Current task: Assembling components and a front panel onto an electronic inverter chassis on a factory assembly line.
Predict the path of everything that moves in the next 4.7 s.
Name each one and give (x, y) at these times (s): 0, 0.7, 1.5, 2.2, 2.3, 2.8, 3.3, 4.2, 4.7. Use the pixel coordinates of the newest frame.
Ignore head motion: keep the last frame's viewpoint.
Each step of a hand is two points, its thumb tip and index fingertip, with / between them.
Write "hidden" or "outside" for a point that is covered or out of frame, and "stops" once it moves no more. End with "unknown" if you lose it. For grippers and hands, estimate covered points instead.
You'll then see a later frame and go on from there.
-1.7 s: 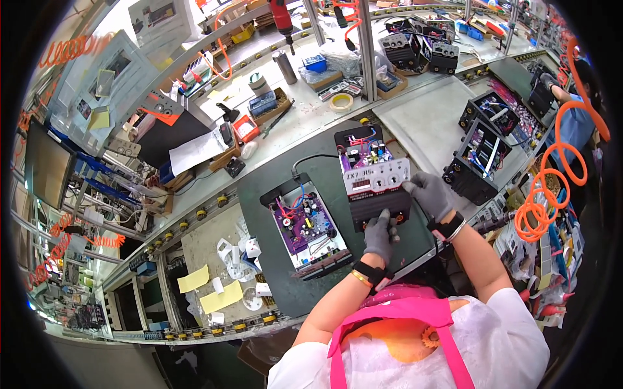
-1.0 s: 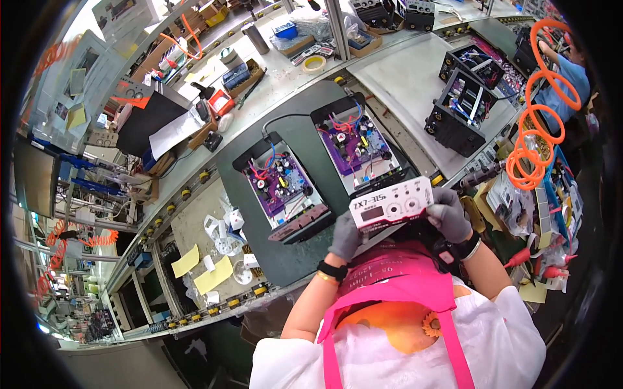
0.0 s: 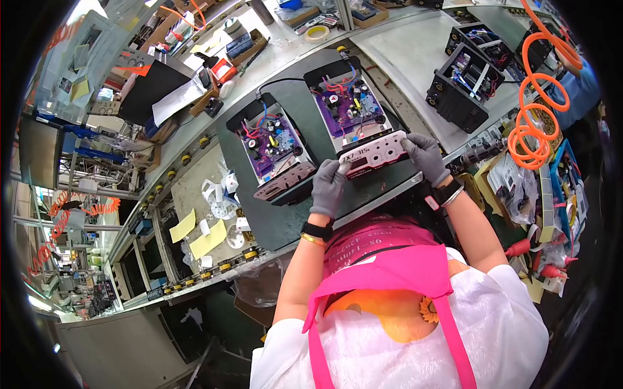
black inverter chassis with purple circuit board: (352, 109) (352, 109) (352, 109) (352, 109) (352, 109) (352, 109) (352, 109) (351, 110) (334, 84)
white ZX7-315 front panel faceplate: (374, 155) (372, 153) (372, 153) (369, 153) (369, 152) (371, 152) (371, 151) (369, 150) (323, 60)
left hand: (348, 165)/(346, 171) (345, 161)/(346, 169) (345, 160)/(346, 164) (342, 160)/(341, 168) (343, 160)/(340, 168) (344, 157)/(336, 169) (343, 159)/(330, 168) (370, 168)/(371, 169) (347, 109)/(349, 110)
right hand: (402, 143)/(398, 144) (400, 141)/(396, 141) (400, 141)/(396, 141) (396, 139)/(393, 140) (396, 138)/(393, 139) (397, 138)/(397, 139) (397, 138)/(399, 137) (390, 143)/(391, 131) (402, 86)/(400, 83)

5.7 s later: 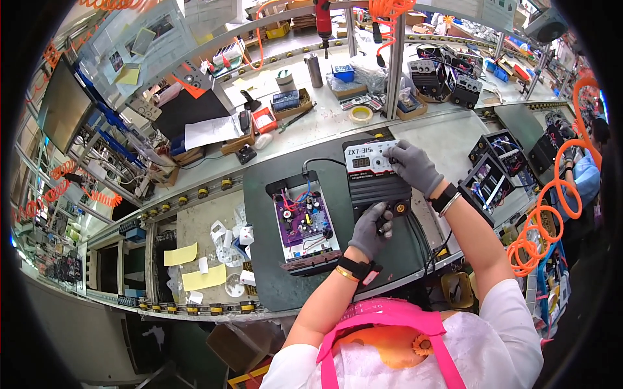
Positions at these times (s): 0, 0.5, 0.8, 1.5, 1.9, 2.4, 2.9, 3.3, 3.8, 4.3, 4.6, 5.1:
black inverter chassis with purple circuit board: (377, 182) (377, 185) (379, 184) (378, 184) (379, 183) (377, 183) (377, 183) (377, 184) (374, 191) (378, 209) (374, 212) (374, 212)
white ZX7-315 front panel faceplate: (372, 159) (374, 160) (375, 161) (378, 161) (375, 160) (376, 162) (376, 161) (377, 162) (372, 177) (384, 246) stops
small black control knob: hidden hidden hidden (379, 210) (386, 158) (381, 164) (378, 164) hidden hidden hidden hidden hidden
small black control knob: hidden hidden hidden hidden hidden hidden hidden hidden hidden (343, 288) (345, 276) (348, 255)
left hand: (381, 204)/(384, 204) (382, 206)/(386, 206) (381, 201)/(387, 208) (364, 194)/(390, 207) (368, 194)/(390, 207) (369, 194)/(390, 207) (370, 194)/(392, 206) (372, 196)/(392, 208) (376, 208)/(393, 221) (330, 259)/(359, 271) (328, 268)/(349, 288) (330, 267)/(329, 271)
right hand: (396, 166)/(388, 154) (395, 168)/(394, 160) (395, 170)/(397, 163) (385, 217)/(372, 201) (392, 162)/(384, 152) (386, 166)/(378, 163) (384, 168)/(380, 165) (384, 174)/(382, 171) (368, 166)/(372, 161) (377, 256)/(375, 245) (339, 297)/(335, 287) (347, 262)/(344, 246)

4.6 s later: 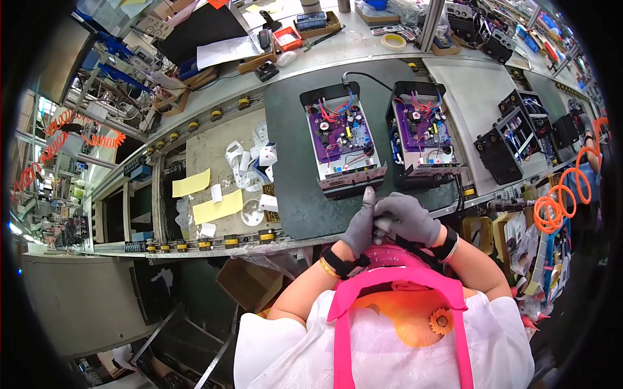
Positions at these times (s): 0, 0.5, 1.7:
black inverter chassis with purple circuit board: (343, 138) (344, 139) (338, 108)
small black control knob: (389, 198) (394, 175) (349, 79)
left hand: (368, 189)/(389, 213) (362, 191)/(361, 195) (352, 137)/(354, 127)
right hand: (380, 222)/(376, 210) (393, 182)/(390, 165) (358, 83)/(345, 74)

